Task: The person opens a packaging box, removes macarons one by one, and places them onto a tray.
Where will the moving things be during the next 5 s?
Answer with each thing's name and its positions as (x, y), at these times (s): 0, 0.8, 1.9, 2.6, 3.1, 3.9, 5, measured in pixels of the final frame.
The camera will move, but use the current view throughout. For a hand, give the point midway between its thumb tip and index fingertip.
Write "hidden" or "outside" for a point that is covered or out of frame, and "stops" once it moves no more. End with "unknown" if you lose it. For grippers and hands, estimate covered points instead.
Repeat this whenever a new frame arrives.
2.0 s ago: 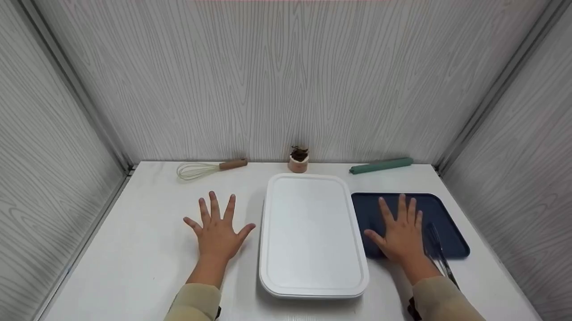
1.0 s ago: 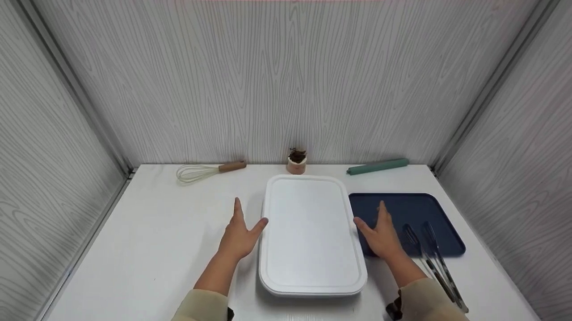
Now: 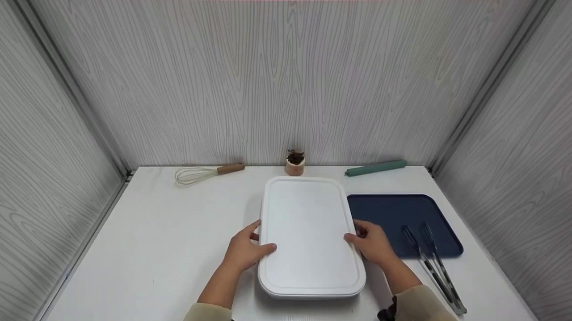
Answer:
white plastic box lid: (309, 235) (308, 234) (305, 226) (259, 213) (224, 217) (192, 227) (188, 239)
left hand: (265, 227) (259, 226) (254, 218) (206, 205) (171, 210) (138, 223) (139, 236)
right hand: (346, 224) (345, 223) (344, 217) (302, 208) (267, 216) (233, 228) (218, 245)

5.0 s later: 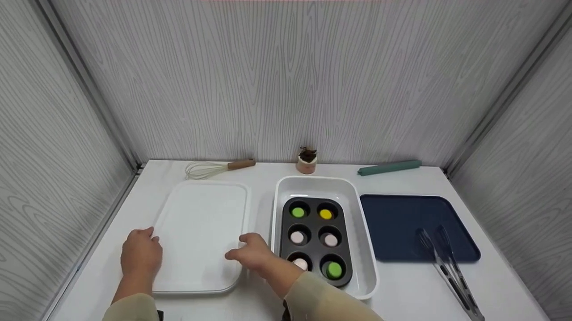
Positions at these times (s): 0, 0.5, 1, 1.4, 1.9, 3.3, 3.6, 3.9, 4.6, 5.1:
metal tongs: (450, 268) (450, 268) (450, 268) (450, 268) (450, 268) (449, 262) (441, 253) (428, 239) (372, 239) (340, 258)
left hand: (149, 230) (152, 235) (157, 228) (218, 222) (271, 247) (274, 251) stops
right hand: (229, 242) (226, 242) (230, 236) (288, 203) (395, 201) (441, 259) (436, 251) (424, 243) (373, 239) (346, 258)

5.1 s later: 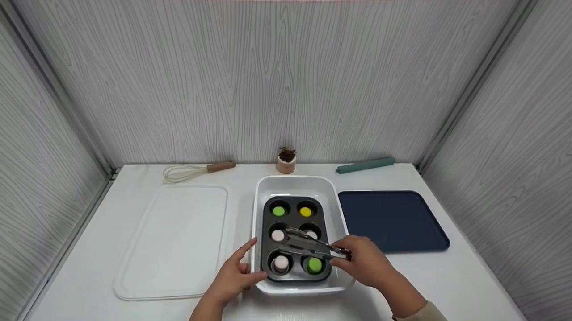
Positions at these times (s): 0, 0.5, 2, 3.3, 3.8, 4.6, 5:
metal tongs: (315, 247) (306, 258) (304, 255) (363, 190) (366, 195) (363, 198) (366, 191)
pink macaron: (281, 262) (281, 262) (280, 259) (343, 186) (348, 191) (346, 197) (347, 197)
right hand: (325, 252) (319, 261) (317, 259) (370, 196) (371, 202) (369, 208) (373, 203)

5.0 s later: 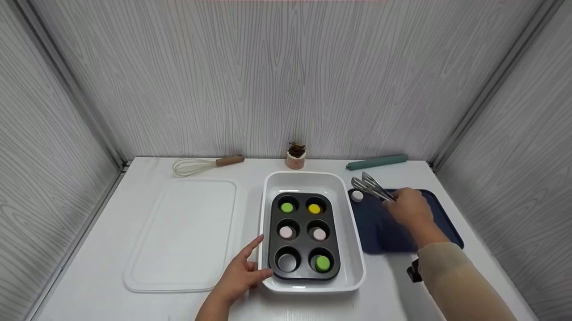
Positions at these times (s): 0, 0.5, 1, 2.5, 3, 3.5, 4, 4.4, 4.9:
metal tongs: (379, 193) (369, 186) (343, 193) (309, 230) (308, 230) (307, 230) (310, 225) (320, 213) (354, 190)
pink macaron: (285, 232) (285, 232) (285, 232) (285, 232) (287, 230) (287, 229) (288, 223) (297, 210) (330, 183)
right hand: (385, 202) (371, 193) (349, 198) (320, 233) (320, 234) (318, 235) (321, 230) (329, 218) (361, 196)

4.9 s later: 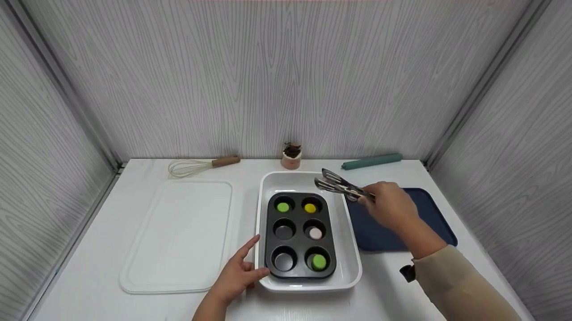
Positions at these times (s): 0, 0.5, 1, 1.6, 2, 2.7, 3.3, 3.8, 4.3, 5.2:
metal tongs: (349, 189) (382, 180) (397, 184) (404, 191) (402, 195) (401, 200) (401, 194) (395, 189) (373, 184) (322, 191)
pink macaron: (325, 182) (361, 173) (378, 177) (387, 185) (385, 190) (384, 194) stops
right hand: (356, 195) (388, 187) (401, 191) (410, 199) (409, 202) (408, 206) (408, 205) (400, 200) (378, 191) (330, 198)

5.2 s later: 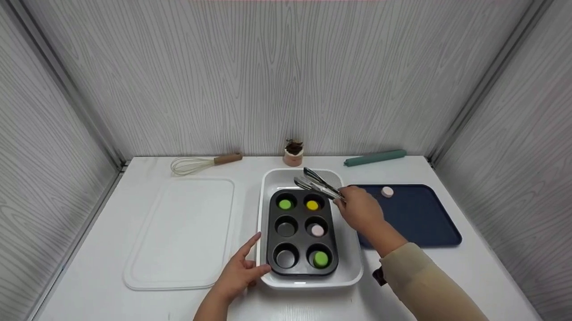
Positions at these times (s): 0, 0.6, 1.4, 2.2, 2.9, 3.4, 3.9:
metal tongs: (324, 188) (309, 199) (304, 204) (302, 203) (301, 202) (308, 195) (329, 185)
green macaron: (284, 204) (284, 204) (284, 204) (285, 202) (285, 201) (289, 192) (310, 180)
right hand: (332, 195) (317, 206) (314, 208) (313, 210) (313, 210) (318, 202) (339, 192)

